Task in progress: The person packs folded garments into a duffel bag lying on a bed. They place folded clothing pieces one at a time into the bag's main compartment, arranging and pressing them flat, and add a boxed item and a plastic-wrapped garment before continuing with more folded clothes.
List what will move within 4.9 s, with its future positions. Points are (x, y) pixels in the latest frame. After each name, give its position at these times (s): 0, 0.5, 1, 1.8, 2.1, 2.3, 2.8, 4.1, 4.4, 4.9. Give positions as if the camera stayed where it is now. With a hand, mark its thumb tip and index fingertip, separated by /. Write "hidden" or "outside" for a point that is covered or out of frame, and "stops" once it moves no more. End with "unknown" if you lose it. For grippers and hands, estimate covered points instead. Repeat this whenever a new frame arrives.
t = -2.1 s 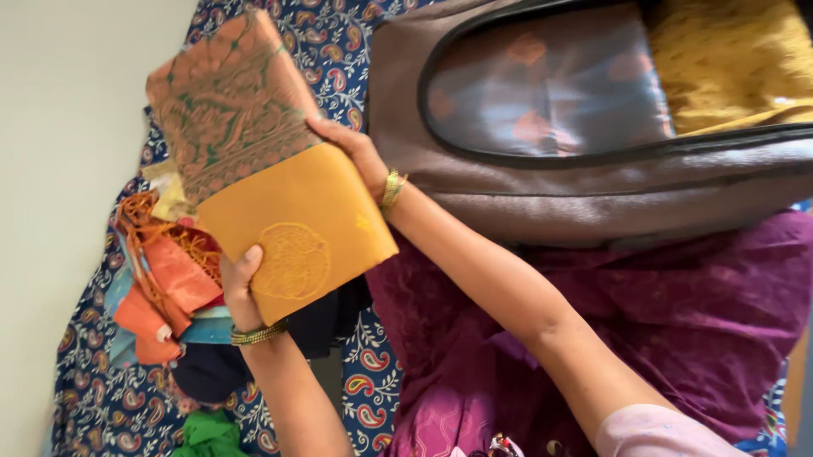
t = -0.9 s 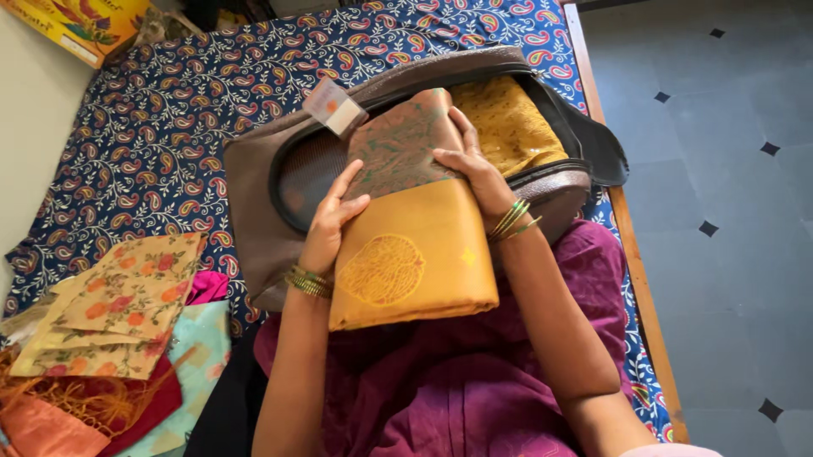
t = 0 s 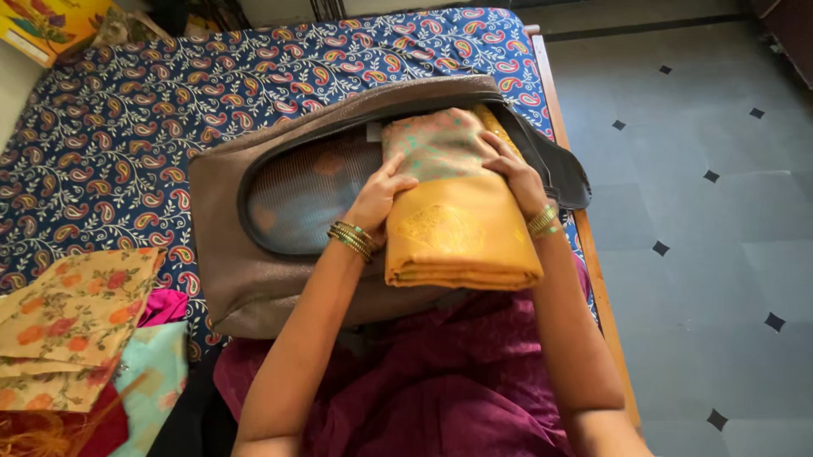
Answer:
folded mustard-yellow saree with brocade border: (455, 203) (463, 184) (465, 176) (452, 171) (452, 168) (458, 163) (482, 169) (463, 156) (463, 157) (459, 164)
brown duffel bag: (375, 209) (375, 209) (375, 209) (362, 217) (365, 219) (373, 221) (398, 214) (384, 205) stops
left hand: (412, 180)/(407, 154) (419, 156)/(418, 139) (451, 186)/(417, 143) (452, 199)/(453, 171) (447, 175)/(447, 154) (451, 182)/(455, 155) (484, 216)/(524, 180) (480, 252)/(501, 235) (483, 236)/(506, 230) (422, 138)/(390, 109)
right hand: (493, 164)/(482, 141) (493, 139)/(485, 122) (475, 125)/(469, 100) (507, 134)/(509, 155) (512, 159)/(510, 156) (519, 180)/(535, 208) (540, 228)/(535, 239) (507, 189)/(513, 205) (503, 181)/(514, 201) (500, 157)/(505, 176)

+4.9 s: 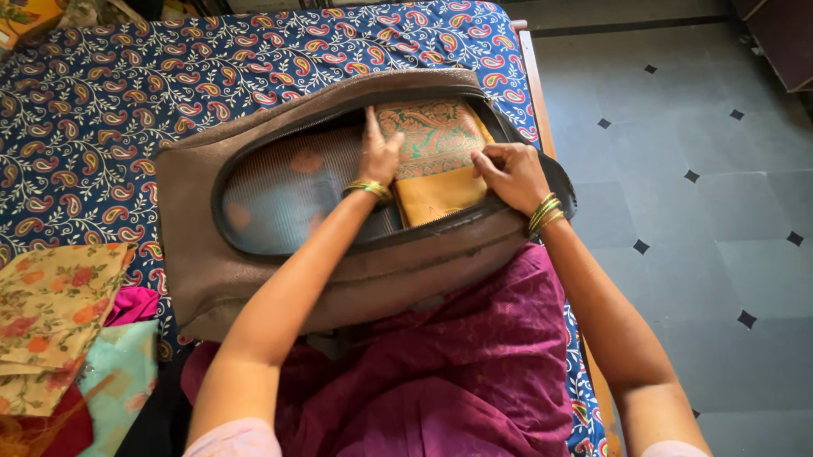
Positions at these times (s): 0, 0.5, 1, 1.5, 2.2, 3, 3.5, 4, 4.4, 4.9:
folded mustard-yellow saree with brocade border: (436, 159) (442, 162) (445, 165) (453, 158) (435, 142) (402, 183) stops
folded light-blue floral saree: (121, 378) (121, 378) (121, 378) (121, 378) (121, 378) (121, 378) (121, 378) outside outside outside
left hand: (399, 132)/(366, 101) (423, 138)/(390, 106) (417, 142)/(390, 111) (439, 161)/(412, 128) (404, 174)/(374, 139) (240, 226)/(231, 208) (89, 294)/(85, 272) (137, 381)/(84, 368) (124, 372)/(96, 364) outside
right hand: (475, 152)/(481, 171) (446, 141)/(439, 127) (424, 150)/(410, 118) (430, 146)/(416, 117) (396, 158)/(401, 120) (242, 245)/(208, 210) (113, 281)/(93, 256) (101, 300)/(113, 289) (97, 305)/(117, 295) (95, 311)/(114, 298)

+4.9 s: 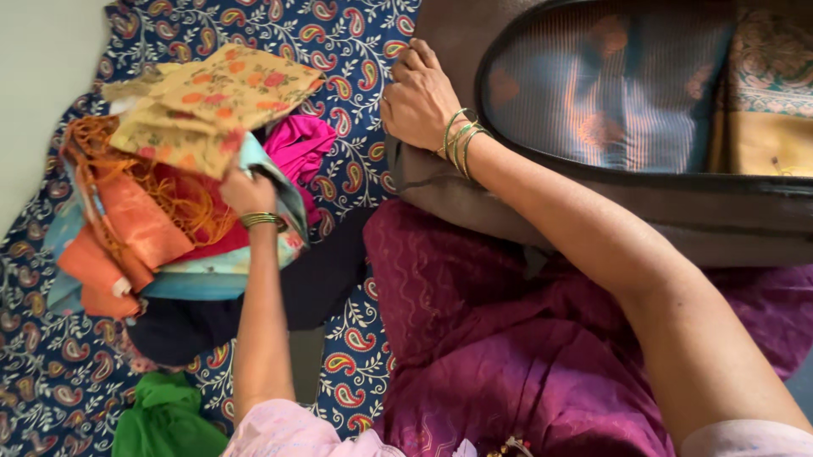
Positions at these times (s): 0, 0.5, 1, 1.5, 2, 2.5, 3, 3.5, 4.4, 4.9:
folded light-blue floral saree: (260, 222) (231, 179) (283, 115) (517, 40) (630, 85) (638, 93) (653, 116) (649, 118) (642, 132) (670, 155)
left hand: (252, 167)/(240, 148) (162, 159)/(154, 144) (199, 99)/(191, 69) (457, 164)/(438, 85) (494, 156)/(505, 75) (487, 132)/(545, 100) (462, 191)/(509, 164) (560, 24)/outside (588, 11)/outside (584, 63)/(577, 33)
right hand: (381, 105)/(395, 99) (272, 248)/(264, 148) (335, 122)/(317, 76) outside outside (802, 211)/outside outside outside outside outside

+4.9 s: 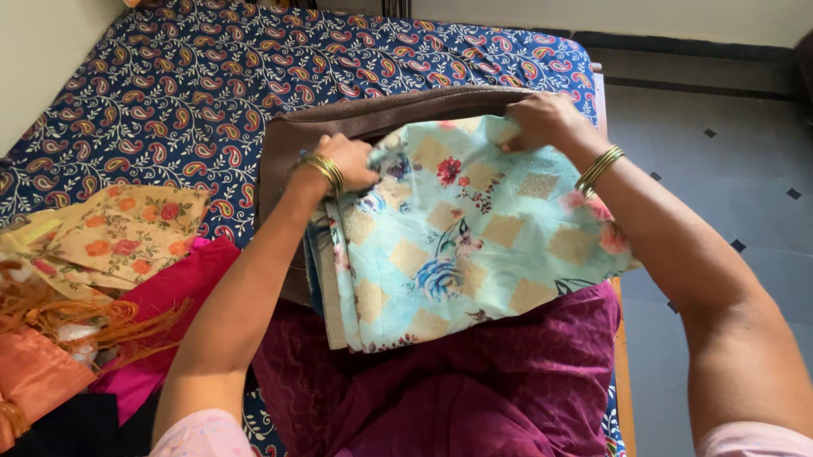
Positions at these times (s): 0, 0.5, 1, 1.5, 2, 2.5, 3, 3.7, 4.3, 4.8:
folded light-blue floral saree: (464, 231) (467, 234) (456, 226) (448, 205) (458, 193) (459, 185) (447, 176) (460, 169) (469, 165) (471, 164)
brown duffel bag: (381, 117) (410, 115) (409, 112) (431, 193) (433, 193) (435, 191) (436, 193) (449, 198) stops
left hand: (371, 179)/(364, 162) (369, 136)/(363, 147) (339, 126)/(342, 114) (322, 118)/(334, 110) (328, 132)/(339, 118) (330, 139)/(340, 120) (326, 138)/(336, 121) (324, 148)/(329, 120) (314, 183)/(321, 134) (314, 189)/(322, 149)
right hand: (503, 154)/(512, 120) (397, 179)/(388, 162) (381, 174)/(372, 142) (378, 139)/(373, 121) (375, 123)/(375, 117) (375, 122)/(377, 113) (327, 221)/(330, 153) (385, 171)/(379, 143) (385, 172)/(383, 148) (372, 193)/(357, 171)

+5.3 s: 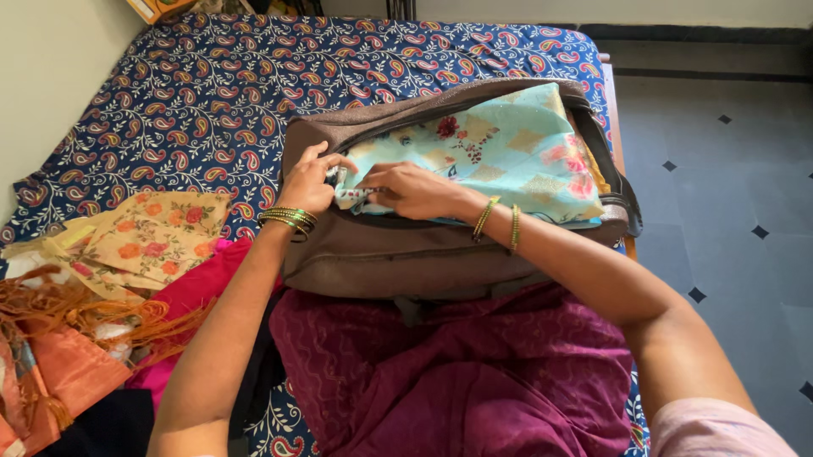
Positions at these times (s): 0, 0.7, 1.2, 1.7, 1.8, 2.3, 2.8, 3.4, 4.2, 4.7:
folded light-blue floral saree: (473, 159) (472, 163) (461, 160) (469, 158) (464, 156) (458, 154) (446, 160) (455, 160) (453, 164) (452, 174)
brown duffel bag: (455, 193) (454, 193) (447, 187) (442, 189) (438, 187) (434, 186) (434, 187) (438, 192) (458, 198) (452, 200)
left hand: (323, 188)/(351, 165) (328, 193)/(349, 190) (375, 220)/(372, 219) (478, 225)/(476, 219) (493, 220)/(495, 218) (545, 204)/(553, 209) (547, 210)/(561, 213) (406, 171)/(384, 136) (331, 161)/(336, 133) (326, 147)/(329, 118)
right hand: (366, 202)/(355, 189) (371, 224)/(392, 222) (461, 247)/(444, 219) (498, 218)/(493, 211) (511, 214)/(507, 210) (570, 194)/(552, 195) (569, 212)/(561, 210) (535, 159)/(525, 139) (351, 200)/(342, 166) (339, 155)/(332, 140)

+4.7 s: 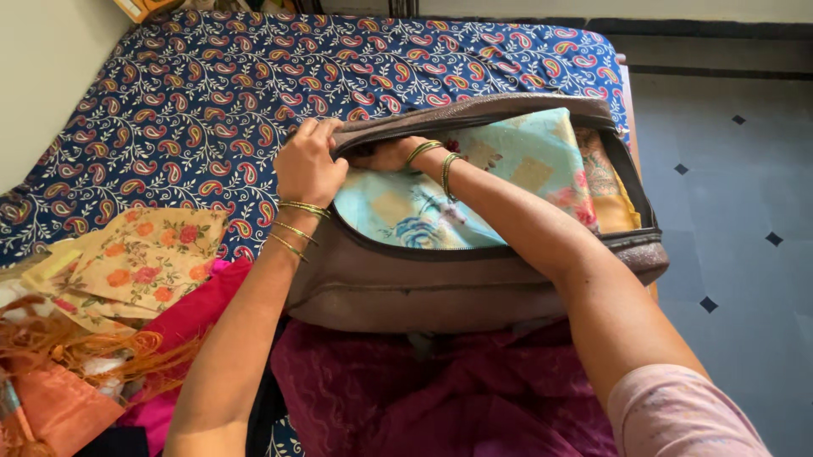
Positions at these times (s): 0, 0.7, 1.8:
left hand: (338, 159)/(341, 128) (335, 156)/(345, 123) (360, 185)/(365, 178)
right hand: (350, 163)/(343, 146) (339, 185)/(334, 165) (404, 242)/(364, 214)

